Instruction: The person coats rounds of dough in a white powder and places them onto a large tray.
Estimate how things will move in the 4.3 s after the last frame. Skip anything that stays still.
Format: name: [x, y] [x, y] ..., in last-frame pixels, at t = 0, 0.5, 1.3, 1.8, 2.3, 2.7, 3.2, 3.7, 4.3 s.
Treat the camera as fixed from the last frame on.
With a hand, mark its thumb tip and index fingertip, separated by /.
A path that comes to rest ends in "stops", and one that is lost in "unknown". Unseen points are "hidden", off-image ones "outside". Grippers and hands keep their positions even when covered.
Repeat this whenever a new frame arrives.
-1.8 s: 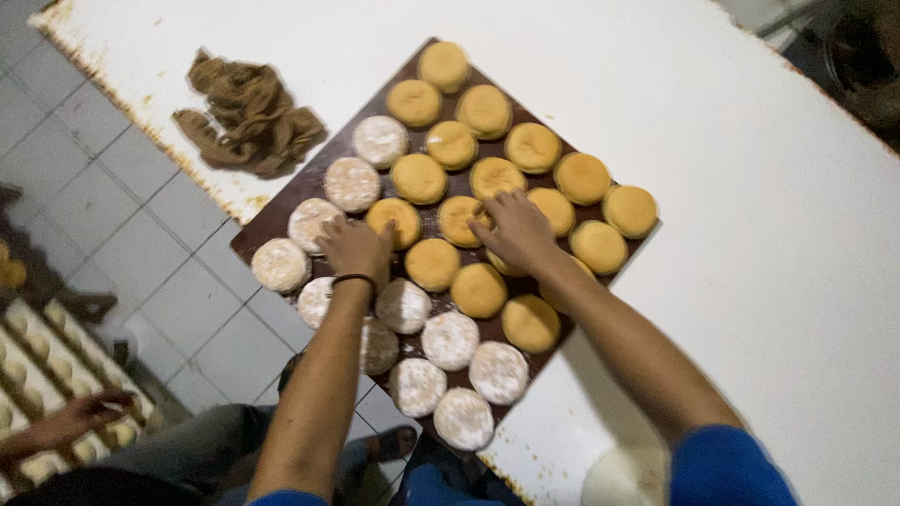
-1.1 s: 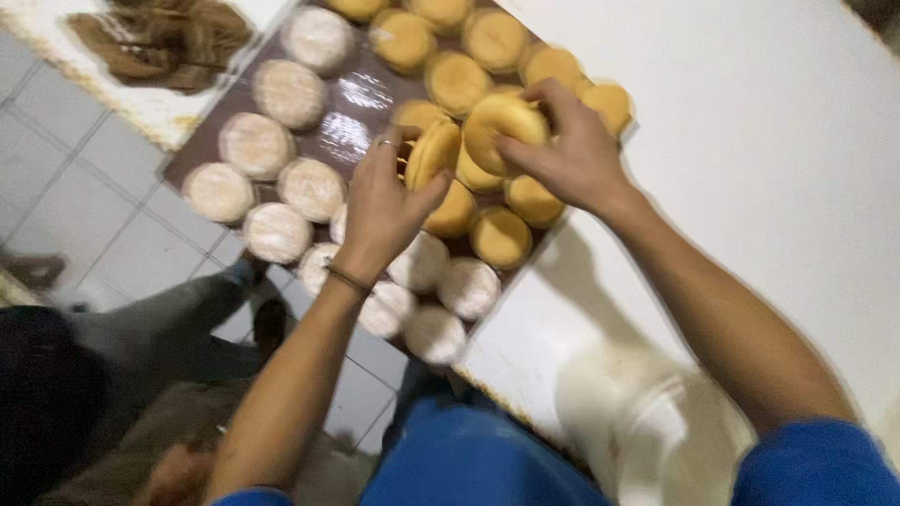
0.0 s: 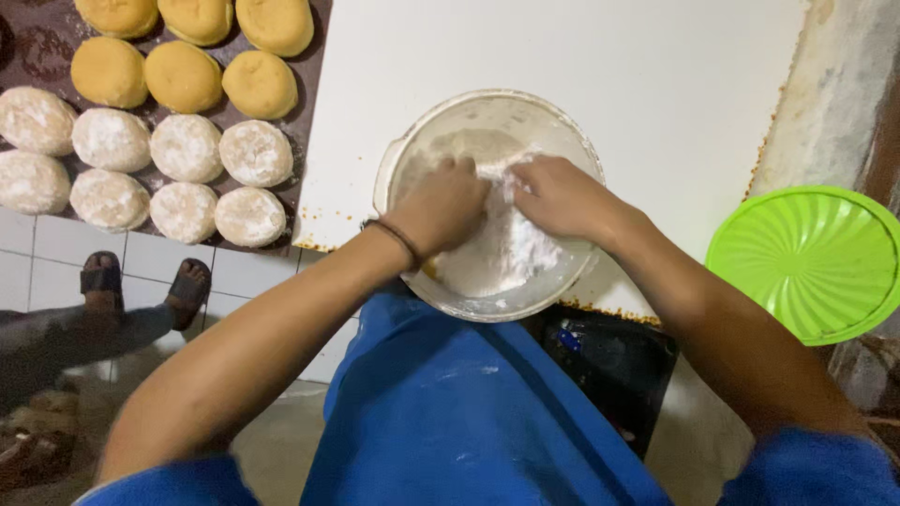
round dough bun: [447, 256] [456, 250] [497, 212] [491, 197] [491, 197] [472, 213] [478, 232] [476, 220] [473, 212]
round dough bun: [526, 242] [527, 237] [537, 224] [526, 211] [526, 211] [526, 211] [526, 226] [518, 202] [513, 209]
left hand: [478, 199]/[472, 190] [482, 233]/[479, 196] [481, 229]/[476, 196] [468, 289]/[459, 269] [452, 284]/[450, 259] [459, 227]/[468, 180] [481, 244]/[487, 225] [472, 212]/[476, 214] [461, 205]/[471, 170]
right hand: [514, 191]/[508, 177] [516, 210]/[508, 201] [527, 257]/[517, 190] [494, 301]/[512, 256] [455, 309]/[476, 250] [466, 291]/[485, 254] [533, 247]/[540, 204] [494, 301]/[517, 273] [497, 248]/[513, 176]

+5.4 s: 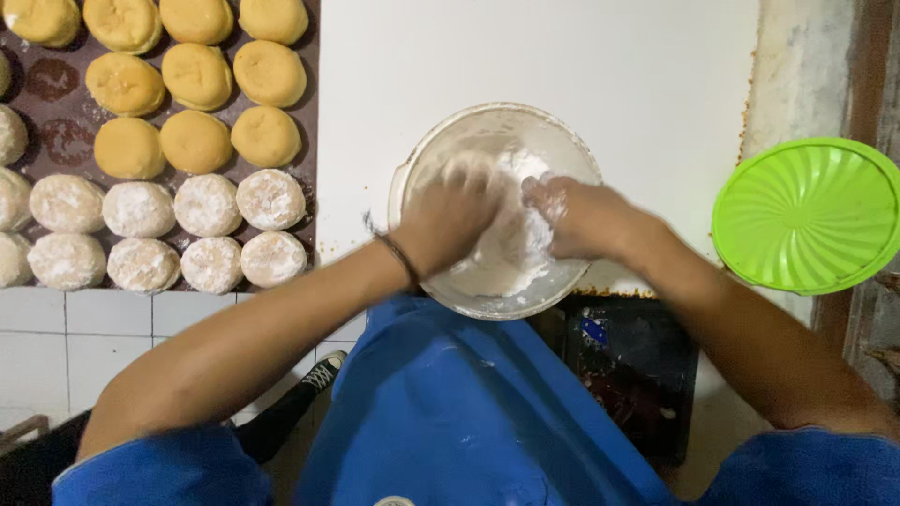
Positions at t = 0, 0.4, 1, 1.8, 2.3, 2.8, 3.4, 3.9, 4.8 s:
round dough bun: [474, 183] [465, 199] [480, 196] [479, 229] [142, 203] [104, 187] [33, 179] stops
round dough bun: [532, 211] [519, 184] [544, 186] [557, 213] [323, 148] [95, 127] [27, 120] stops
round dough bun: [129, 149] [129, 149] [129, 149] [129, 149] [129, 149] [129, 149] outside [151, 233] [419, 301]
round dough bun: [125, 84] [125, 84] [125, 84] [125, 84] [125, 84] [51, 126] [17, 145] [438, 229] [458, 285]
left hand: [471, 224]/[490, 189] [463, 275]/[458, 267] [477, 201]/[485, 179] [476, 238]/[480, 182] [156, 199]/[122, 185] [153, 201]/[124, 173] [195, 182]/[168, 168] [434, 258]/[442, 217] [453, 217]/[451, 191]
right hand: [556, 244]/[527, 195] [499, 296]/[513, 251] [531, 195]/[543, 175] [563, 223]/[570, 170] [372, 135]/[377, 89] [130, 122]/[129, 86] [178, 154]/[163, 116] [507, 253]/[541, 202] [467, 174]/[470, 164]

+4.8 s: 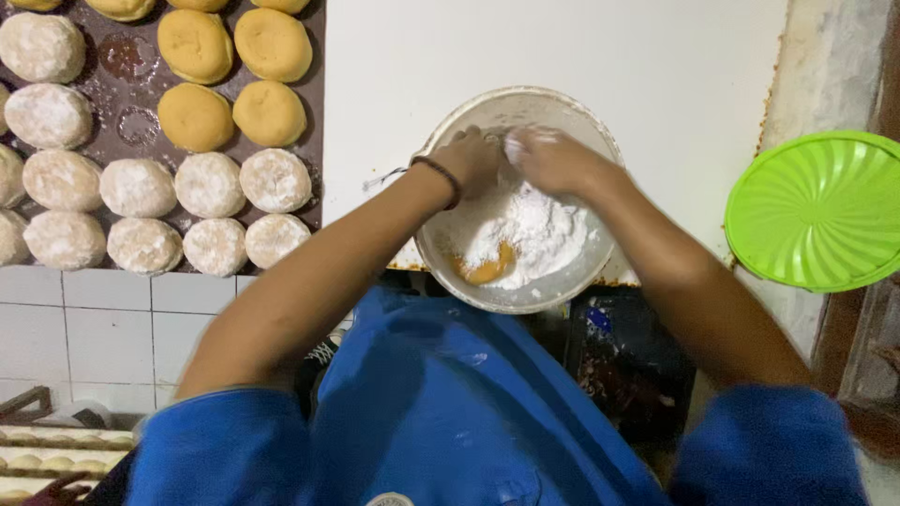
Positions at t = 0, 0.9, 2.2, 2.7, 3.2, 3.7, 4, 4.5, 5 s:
round dough bun: [485, 259] [485, 259] [485, 219] [498, 226] [491, 238] [476, 239] [483, 236] [484, 237] [489, 203]
round dough bun: [541, 236] [541, 236] [541, 236] [543, 204] [542, 188] [548, 199] [538, 207] stops
left hand: [491, 197]/[488, 171] [494, 212]/[512, 211] [470, 257]/[493, 211] [519, 175]/[508, 179] [517, 206]/[505, 204] [520, 191]/[510, 189] [510, 186]/[502, 179] [503, 198]/[497, 181] [479, 223]/[496, 191]
right hand: [511, 152]/[510, 144] [516, 198]/[498, 173] [528, 242]/[545, 203] [511, 275]/[531, 235] [506, 283]/[523, 241] [528, 219]/[550, 159] [506, 301]/[530, 280] [500, 295]/[512, 256] [538, 225]/[559, 222]

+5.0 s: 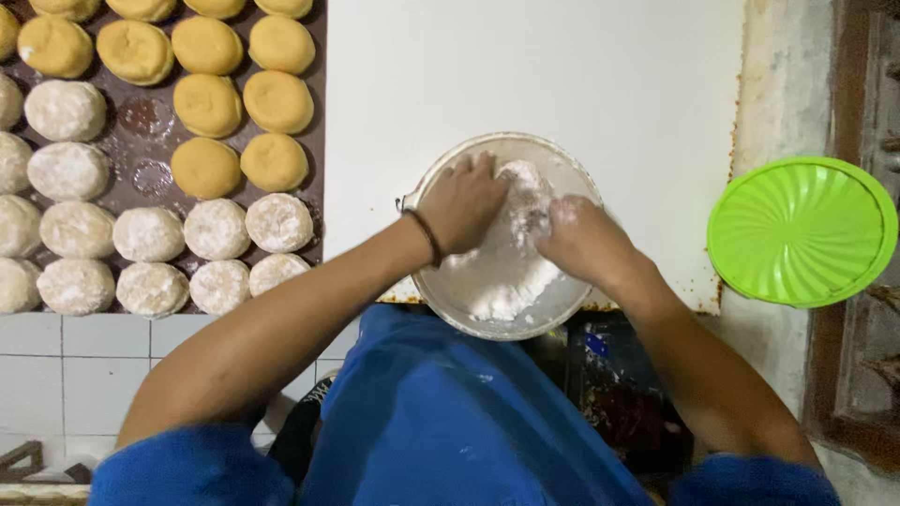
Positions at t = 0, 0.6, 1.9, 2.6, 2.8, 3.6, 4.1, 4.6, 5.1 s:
round dough bun: [481, 211] [483, 210] [488, 203] [475, 203] [491, 211] [167, 185] [131, 161] stops
round dough bun: [527, 208] [533, 183] [539, 227] [539, 216] [568, 214] [191, 118] [125, 103] stops
round dough bun: [205, 167] [205, 167] [205, 167] [205, 167] [205, 167] [205, 167] [205, 167] [237, 135] [483, 243]
round dough bun: [207, 105] [207, 105] [207, 105] [207, 105] [207, 105] [207, 105] [218, 110] [227, 76] [548, 237]
left hand: [473, 230]/[488, 199] [485, 214]/[478, 183] [476, 203]/[495, 161] [467, 221]/[490, 198] [483, 236]/[502, 191] [192, 183]/[182, 183] [184, 194]/[167, 180] [253, 149]/[205, 115] [503, 191]/[500, 174]
right hand: [529, 230]/[549, 227] [521, 201]/[552, 167] [546, 250]/[544, 210] [543, 228]/[543, 187] [577, 223]/[578, 181] [220, 101]/[227, 80] [225, 89]/[234, 70] [240, 90]/[240, 39] [543, 198]/[532, 166]

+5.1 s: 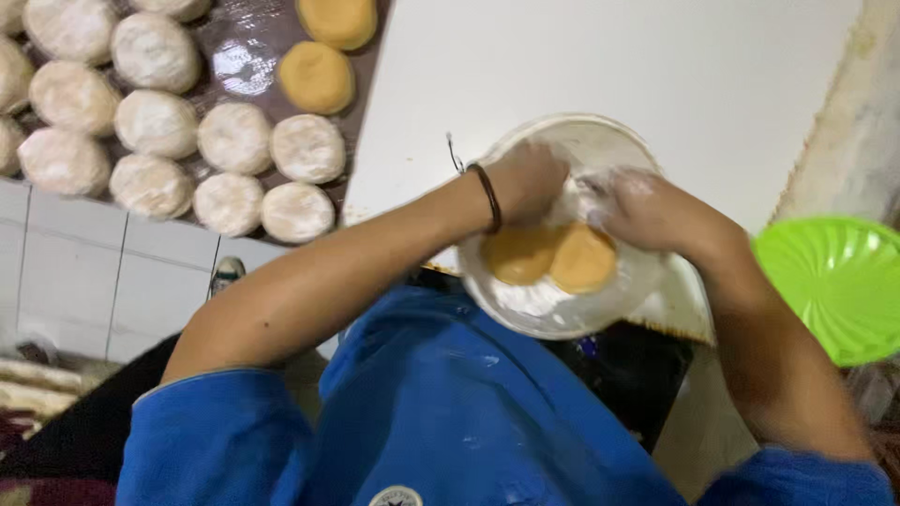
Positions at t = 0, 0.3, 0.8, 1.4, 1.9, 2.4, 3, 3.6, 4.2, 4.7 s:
round dough bun: [519, 252] [519, 252] [519, 252] [528, 233] [512, 194] [532, 186] [526, 221] [519, 247] [536, 245] [550, 235]
round dough bun: [581, 259] [581, 259] [581, 259] [574, 225] [552, 194] [564, 216] [567, 209] [570, 214] [566, 220] [605, 203]
left hand: [550, 199]/[550, 181] [547, 190]/[537, 182] [541, 214]/[529, 201] [540, 228]/[544, 206] [521, 253]/[528, 237] [528, 193]/[532, 179] [541, 190]/[524, 181] [545, 215]/[526, 204] [541, 195]/[542, 187] [549, 216]/[576, 186]
right hand: [592, 215]/[585, 180] [555, 177]/[548, 174] [551, 194]/[546, 195] [583, 255]/[590, 208] [554, 270]/[567, 238] [552, 257]/[581, 228] [552, 270]/[568, 240] [553, 279]/[556, 263] [553, 271]/[551, 252] [597, 243]/[613, 187]

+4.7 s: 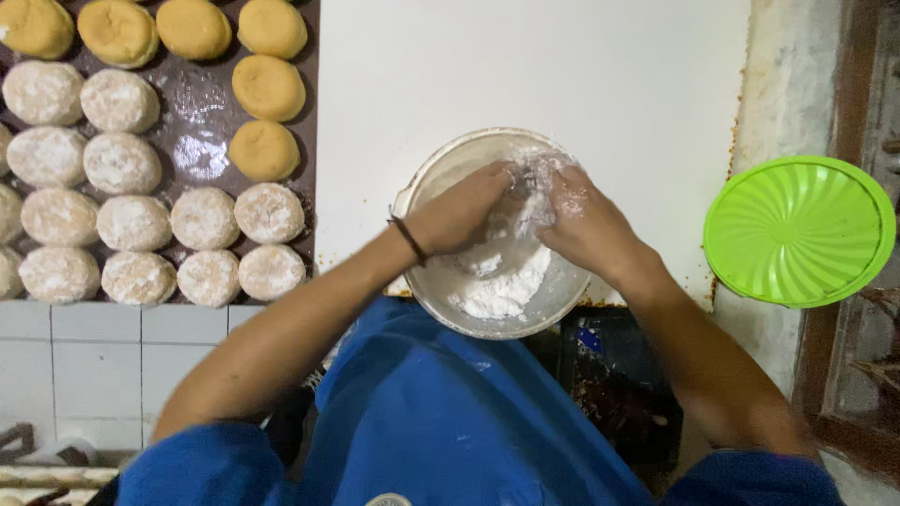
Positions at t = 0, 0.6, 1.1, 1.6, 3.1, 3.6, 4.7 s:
round dough bun: [485, 232] [456, 221] [484, 238] [239, 189] [173, 157] stops
round dough bun: [534, 190] [534, 185] [556, 207] [277, 108] [179, 97] stops
round dough bun: [263, 150] [263, 150] [263, 150] [263, 150] [413, 220] [432, 272] [432, 272]
round dough bun: [267, 87] [267, 87] [267, 87] [267, 87] [512, 188] [499, 256] [494, 259]
left hand: [489, 213]/[508, 179] [452, 223]/[458, 211] [483, 241]/[482, 212] [238, 188]/[206, 178] [401, 234]/[421, 182] [461, 223]/[450, 186] [459, 228]/[438, 226]
right hand: [539, 229]/[542, 172] [540, 212]/[554, 167] [565, 219]/[584, 180] [279, 103]/[294, 68] [473, 213]/[477, 178] [454, 199]/[452, 181] [483, 223]/[500, 227]

